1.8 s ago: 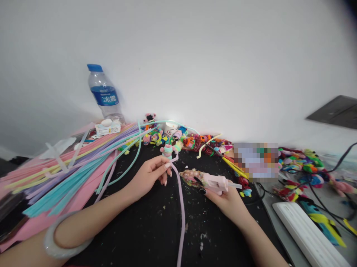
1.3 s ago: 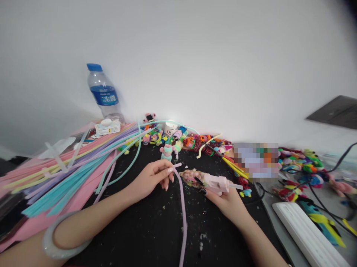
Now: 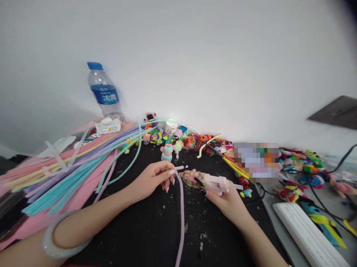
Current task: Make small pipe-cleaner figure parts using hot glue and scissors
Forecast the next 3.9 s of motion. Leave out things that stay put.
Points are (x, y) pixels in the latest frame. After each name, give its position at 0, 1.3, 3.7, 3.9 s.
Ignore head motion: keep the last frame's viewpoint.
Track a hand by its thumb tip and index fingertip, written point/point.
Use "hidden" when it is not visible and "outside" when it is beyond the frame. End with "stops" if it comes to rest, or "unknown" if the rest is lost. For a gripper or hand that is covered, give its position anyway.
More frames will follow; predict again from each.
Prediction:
long lilac-pink pipe cleaner: (182, 214) (187, 211) (252, 208) (252, 208)
pink hot glue gun: (211, 182) (195, 180) stops
left hand: (175, 171)/(176, 178) (170, 163)/(170, 169) (181, 199)/(181, 198) (180, 199)/(181, 198)
right hand: (204, 189)/(200, 186) (208, 189)/(201, 169) (205, 187)/(201, 198) (205, 187)/(202, 199)

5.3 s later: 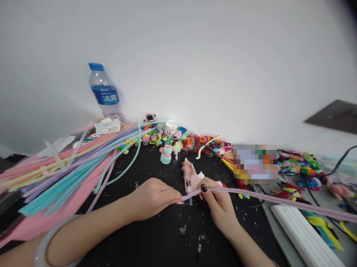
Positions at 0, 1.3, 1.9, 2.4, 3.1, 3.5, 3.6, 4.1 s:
long lilac-pink pipe cleaner: (257, 195) (257, 192) (257, 192) (251, 203) (227, 214) (233, 213) (231, 212) (208, 219)
left hand: (178, 201)/(181, 202) (177, 198)/(181, 200) (174, 197)/(178, 204) (182, 188)/(182, 187) (182, 182)/(185, 178) (182, 182)/(182, 182) (184, 184)/(184, 182) (178, 173)/(179, 178)
right hand: (203, 186)/(201, 199) (206, 185)/(205, 199) (203, 186)/(203, 200) (198, 191)/(194, 199) (197, 194)/(187, 193) (201, 189)/(192, 189) (199, 190)/(190, 191) (194, 194)/(187, 188)

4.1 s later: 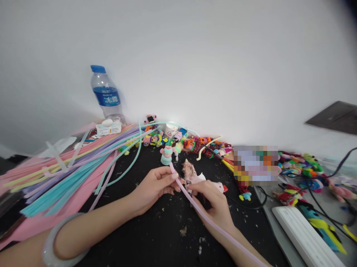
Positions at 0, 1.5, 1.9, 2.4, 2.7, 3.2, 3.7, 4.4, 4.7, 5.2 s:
long lilac-pink pipe cleaner: (209, 220) (170, 215) (165, 215) (165, 215) (165, 215) (164, 215) (164, 215) (163, 212) (186, 218) (207, 219)
pink hot glue gun: (194, 179) (208, 184) (207, 183) (209, 183) (210, 183) (211, 181) (213, 181) (193, 183) stops
left hand: (179, 174)/(180, 179) (177, 177)/(180, 181) (178, 176)/(180, 181) (178, 177)/(178, 183) (179, 177)/(179, 182) (179, 178)/(179, 183) (179, 179)/(178, 185) (178, 176)/(178, 180) (180, 178)/(182, 184) (184, 182)/(187, 186)
right hand: (194, 196)/(187, 190) (200, 190)/(204, 192) (201, 191)/(204, 191) (203, 188)/(204, 188) (204, 188)/(205, 190) (205, 187)/(206, 190) (206, 186)/(207, 189) (206, 193)/(199, 172) (185, 208)/(185, 193) (196, 203)/(188, 207)

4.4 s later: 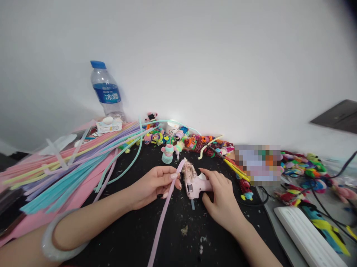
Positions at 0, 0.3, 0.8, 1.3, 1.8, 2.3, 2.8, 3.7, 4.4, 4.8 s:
long lilac-pink pipe cleaner: (164, 212) (188, 219) (210, 220) (211, 221) (212, 221) (212, 222) (212, 222) (215, 223) (233, 225) (247, 218)
left hand: (179, 175)/(180, 179) (182, 177)/(184, 183) (185, 181)/(188, 186) (183, 178)/(189, 181) (183, 176)/(186, 180) (182, 175)/(185, 178) (181, 173)/(185, 178) (182, 174)/(184, 177) (182, 176)/(181, 181) (186, 187)/(185, 194)
right hand: (208, 193)/(200, 171) (186, 208)/(186, 193) (198, 203)/(190, 207) (199, 203)/(190, 206) (199, 204)/(190, 204) (198, 204)/(189, 205) (197, 202)/(190, 207) (196, 201)/(190, 207) (196, 199)/(192, 205) (198, 195)/(197, 205)

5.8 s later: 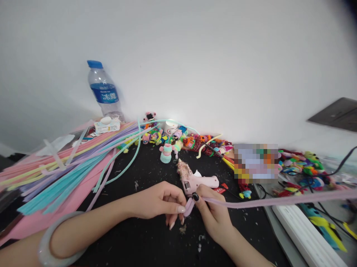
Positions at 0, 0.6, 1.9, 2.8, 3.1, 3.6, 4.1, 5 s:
long lilac-pink pipe cleaner: (257, 203) (237, 190) (259, 194) (246, 188) (247, 217) (241, 229) (233, 229) (246, 223)
left hand: (189, 210)/(184, 216) (186, 221)/(183, 226) (185, 199)/(185, 210) (181, 195)/(183, 204) (179, 189)/(182, 198) (178, 192)/(185, 197) (179, 193)/(186, 197) (177, 188)/(184, 191)
right hand: (196, 195)/(197, 210) (192, 201)/(190, 214) (198, 194)/(196, 203) (197, 193)/(194, 202) (195, 194)/(190, 195) (192, 196)/(185, 193) (193, 196)/(185, 195) (196, 191)/(187, 191)

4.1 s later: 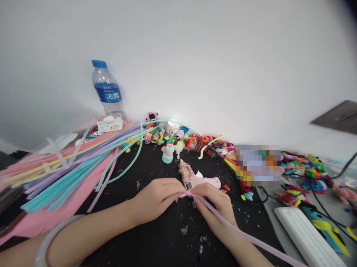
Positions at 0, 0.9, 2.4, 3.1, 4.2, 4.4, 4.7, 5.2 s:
long lilac-pink pipe cleaner: (237, 231) (250, 226) (238, 231) (252, 228) (258, 195) (256, 195) (258, 204) (247, 201)
left hand: (182, 194)/(189, 198) (180, 189)/(187, 192) (179, 193)/(188, 197) (183, 193)/(186, 193) (177, 174)/(177, 185) (177, 173)/(178, 185) (188, 193)/(187, 193) (188, 202)/(186, 197)
right hand: (196, 197)/(188, 197) (200, 193)/(190, 192) (195, 195)/(188, 198) (197, 194)/(190, 194) (206, 187)/(200, 185) (205, 188)/(199, 186) (199, 193)/(191, 192) (197, 195)/(189, 196)

